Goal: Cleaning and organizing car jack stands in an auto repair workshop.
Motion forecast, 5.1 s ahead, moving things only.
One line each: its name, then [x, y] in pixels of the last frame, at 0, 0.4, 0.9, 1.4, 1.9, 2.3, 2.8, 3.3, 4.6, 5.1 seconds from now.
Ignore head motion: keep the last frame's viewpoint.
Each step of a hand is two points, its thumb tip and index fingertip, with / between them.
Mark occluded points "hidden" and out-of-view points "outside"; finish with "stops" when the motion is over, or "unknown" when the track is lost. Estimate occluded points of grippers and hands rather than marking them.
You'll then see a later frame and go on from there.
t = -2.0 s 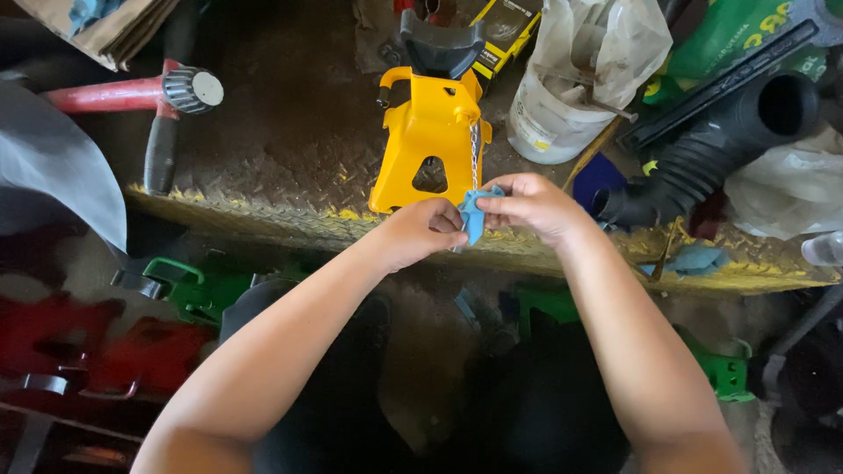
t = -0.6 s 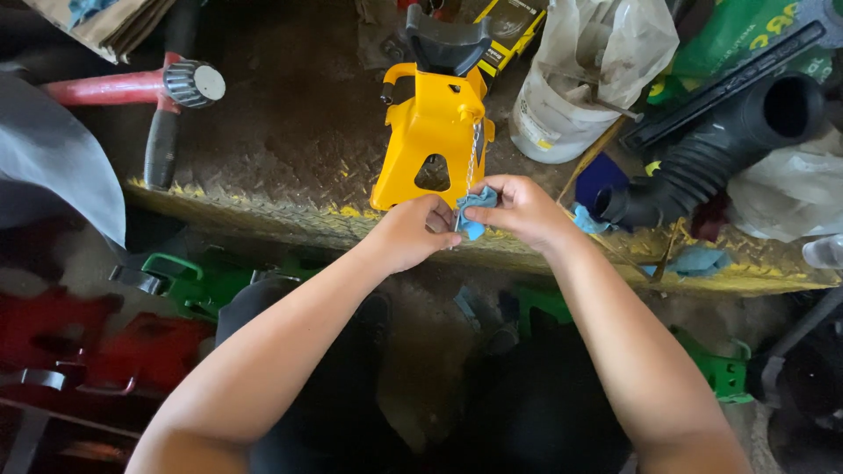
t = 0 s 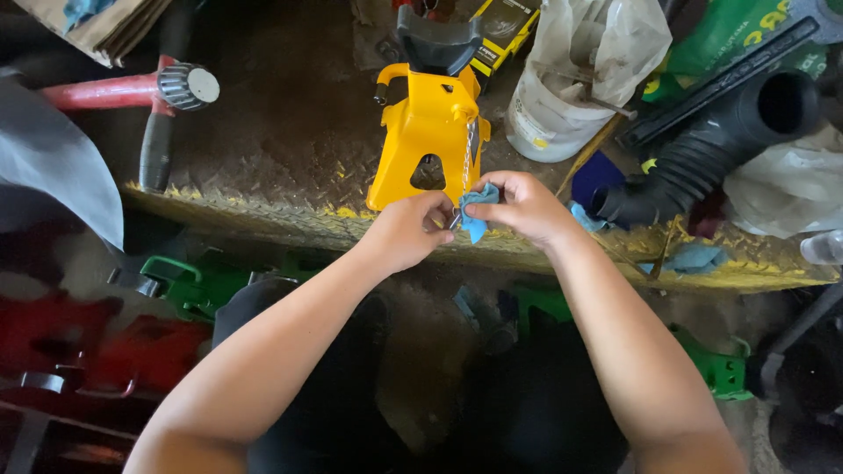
yellow jack stand base: [429, 140] [429, 140] [429, 140] [429, 140] [429, 140] [429, 140] [428, 145] [429, 156] [427, 180] [428, 184]
black jack stand saddle post: [439, 45] [439, 45] [439, 45] [439, 45] [439, 45] [439, 45] [435, 48] [430, 58] [439, 85] [432, 91]
small blue cleaning rag: [478, 209] [477, 212] [482, 205] [461, 209] [463, 205] [477, 198] [499, 190] [507, 185] [482, 173] [496, 186]
left hand: [451, 241]/[447, 219] [445, 226]/[451, 207] [455, 207]/[453, 179] [456, 238]/[444, 200] [456, 243]/[434, 209] [436, 229]/[426, 204] [429, 221]/[416, 202] [422, 221]/[410, 201] [379, 184]/[386, 163] [368, 137]/[379, 132]
right hand: [471, 212]/[470, 197] [477, 205]/[471, 198] [481, 203]/[478, 192] [473, 194]/[460, 200] [459, 212]/[458, 201] [467, 210]/[475, 195] [478, 203]/[501, 194] [502, 186]/[510, 176] [492, 177]/[493, 169] [506, 185]/[506, 172]

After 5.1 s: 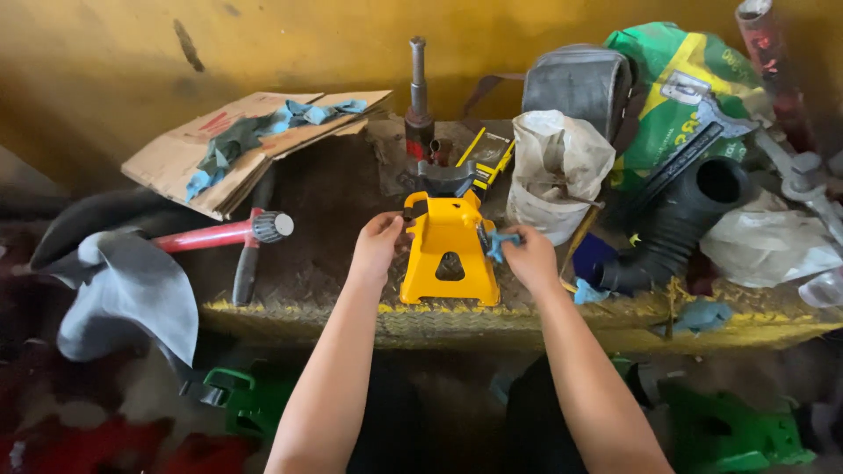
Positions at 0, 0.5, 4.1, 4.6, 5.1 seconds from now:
small blue cleaning rag: [499, 244] [494, 227] [489, 220] [486, 218] [477, 228]
left hand: [399, 218]/[405, 215] [389, 198]/[398, 210] unknown
right hand: [507, 241]/[505, 232] [499, 229]/[499, 221] [488, 221]/[487, 213] [488, 220]/[485, 212] [478, 229]/[477, 221]

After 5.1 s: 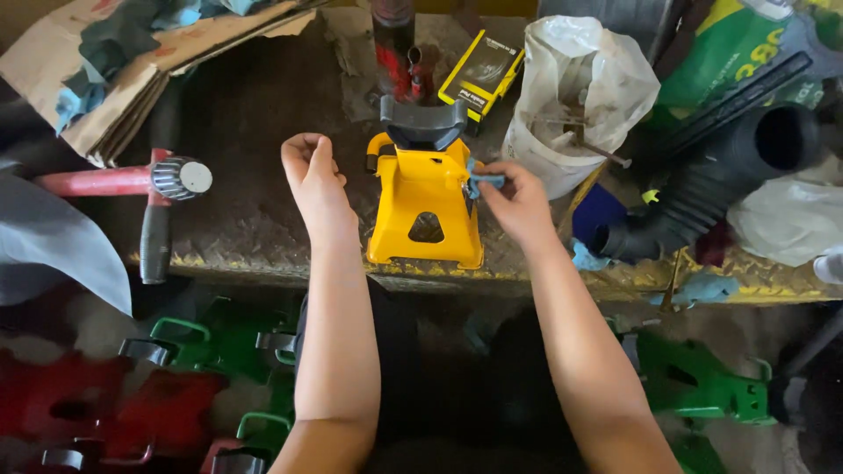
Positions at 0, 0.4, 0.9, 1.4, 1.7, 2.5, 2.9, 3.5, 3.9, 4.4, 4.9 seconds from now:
yellow jack stand base: [425, 204] [425, 204] [425, 204] [417, 204] [418, 200] [418, 198] [420, 195] [424, 189] [429, 190] [434, 187] [449, 175]
small blue cleaning rag: [481, 180] [476, 189] [481, 193] [486, 166] [487, 164] [480, 198] [483, 204] [484, 249] [473, 156] [475, 162] [470, 175]
left hand: [324, 139]/[317, 140] [357, 131]/[356, 128] [359, 143]/[355, 129] [362, 141]/[373, 137] [365, 141]/[380, 144] [362, 141]/[371, 140] [361, 138]/[380, 137] [360, 137]/[374, 139] [358, 136]/[371, 137] [359, 135]/[371, 137] [361, 132]/[357, 116]
right hand: [481, 183]/[481, 171] [478, 193]/[481, 186] [480, 193]/[484, 186] [477, 163]/[482, 157] [480, 162]/[482, 157] [487, 194]/[493, 189] [487, 204]/[490, 196] [491, 239]/[489, 229] [482, 168]/[482, 150] [481, 182]/[480, 173] [477, 184]/[473, 174]

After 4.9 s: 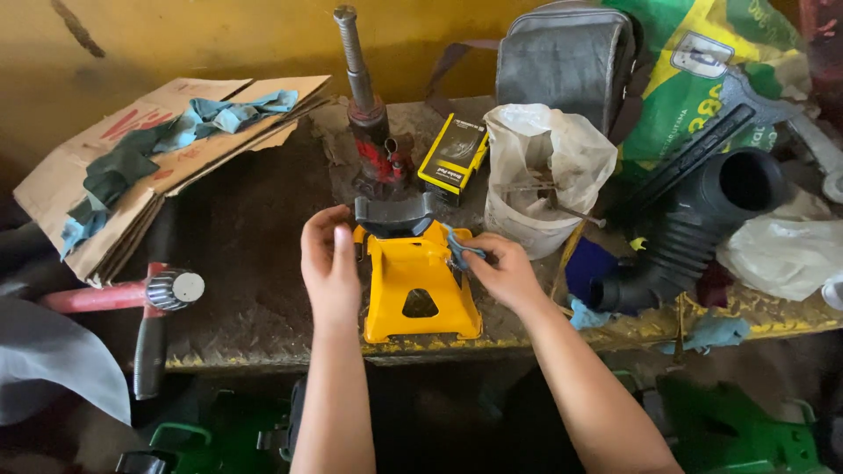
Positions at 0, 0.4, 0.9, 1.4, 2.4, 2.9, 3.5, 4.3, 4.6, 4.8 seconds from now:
yellow jack stand base: [418, 283] [418, 283] [438, 279] [437, 280] [422, 283] [412, 291] [404, 291] [408, 291] stops
small blue cleaning rag: [458, 248] [467, 242] [459, 226] [461, 226] [475, 226] [402, 196] stops
left hand: [348, 230]/[343, 214] [445, 240]/[357, 211] [430, 235]/[341, 195] [430, 233]/[347, 187] [328, 232]/[360, 245] [360, 246]/[363, 246] [358, 246]/[360, 244] [364, 244]/[361, 255] [372, 248]/[368, 259] [377, 252]/[372, 262]
right hand: [466, 256]/[461, 245] [472, 253]/[474, 244] [474, 253]/[459, 234] [477, 251]/[464, 237] [480, 248]/[480, 222] [420, 240]/[429, 199] [416, 233]/[426, 214] [415, 226]/[423, 207] [414, 223]/[421, 200] [414, 224]/[420, 199]

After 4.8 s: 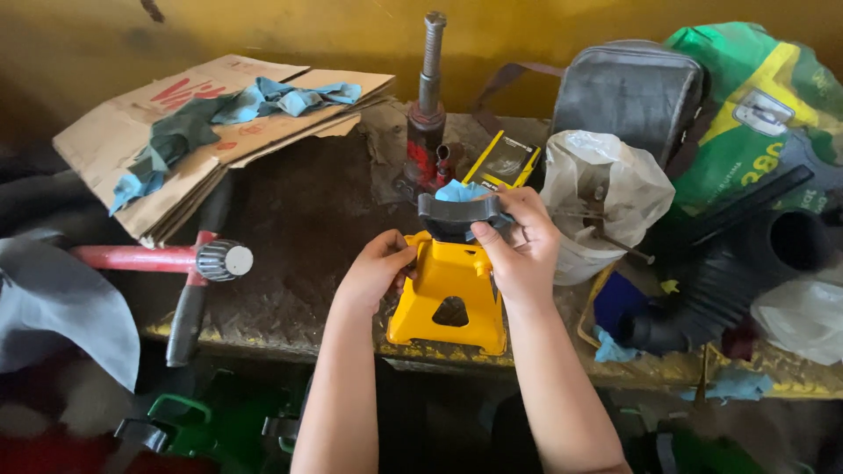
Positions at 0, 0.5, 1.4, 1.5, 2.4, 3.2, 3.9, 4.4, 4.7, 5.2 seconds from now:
yellow jack stand base: [448, 291] [446, 287] [446, 287] [446, 287] [450, 286] [443, 284] [459, 283] [475, 277] [477, 276] [468, 282]
left hand: [412, 246]/[406, 254] [413, 246]/[407, 254] [413, 247]/[409, 255] [412, 247]/[409, 255] [415, 246]/[410, 254] [397, 232]/[400, 236] [399, 236]/[400, 234] [389, 232]/[387, 233] stops
right hand: [474, 223]/[484, 199] [473, 219]/[484, 197] [475, 218]/[485, 200] [476, 219]/[485, 201] [472, 223]/[484, 203] [473, 222]/[481, 208] [469, 228]/[487, 206] [521, 195]/[479, 199] [491, 221]/[480, 198] [472, 224]/[474, 202]

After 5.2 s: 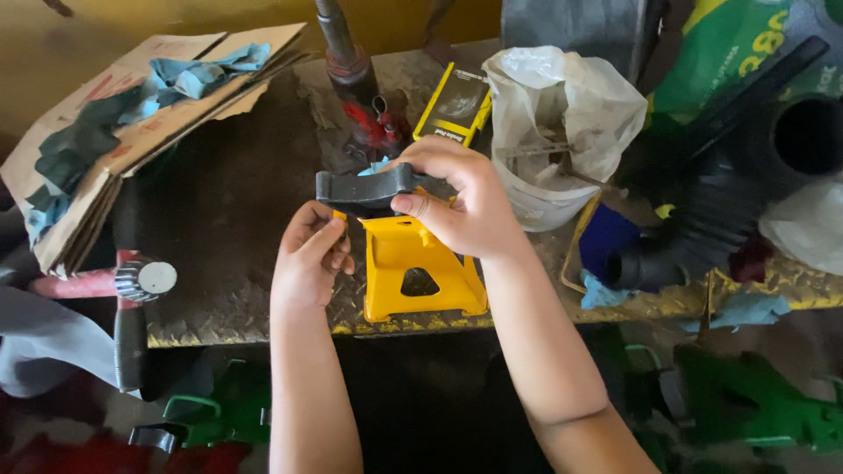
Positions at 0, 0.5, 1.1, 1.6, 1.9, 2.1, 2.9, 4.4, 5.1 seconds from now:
yellow jack stand base: [416, 265] [411, 264] [388, 274] [386, 273] [396, 275] [406, 263] [403, 261] [306, 244] [306, 244]
black jack stand saddle post: [366, 192] [367, 163] [304, 74] [506, 93] [541, 238] [534, 227] [542, 203] [449, 254] [418, 285]
small blue cleaning rag: [377, 167] [371, 125] [241, 39] hidden hidden hidden hidden [434, 212] [411, 242]
left hand: [334, 217]/[331, 219] [335, 222]/[334, 223] [321, 225]/[330, 230] [323, 219]/[328, 230] [332, 222]/[339, 232] [350, 229]/[355, 227] [397, 232]/[376, 192] [389, 267]/[371, 215] [357, 266]/[345, 209]
right hand: [392, 205]/[393, 178] [402, 169]/[401, 140] outside [663, 46]/[689, 21] [613, 219]/[634, 203] [585, 214]/[599, 191] [594, 190]/[592, 168] [481, 242]/[478, 209] [436, 291]/[435, 246]

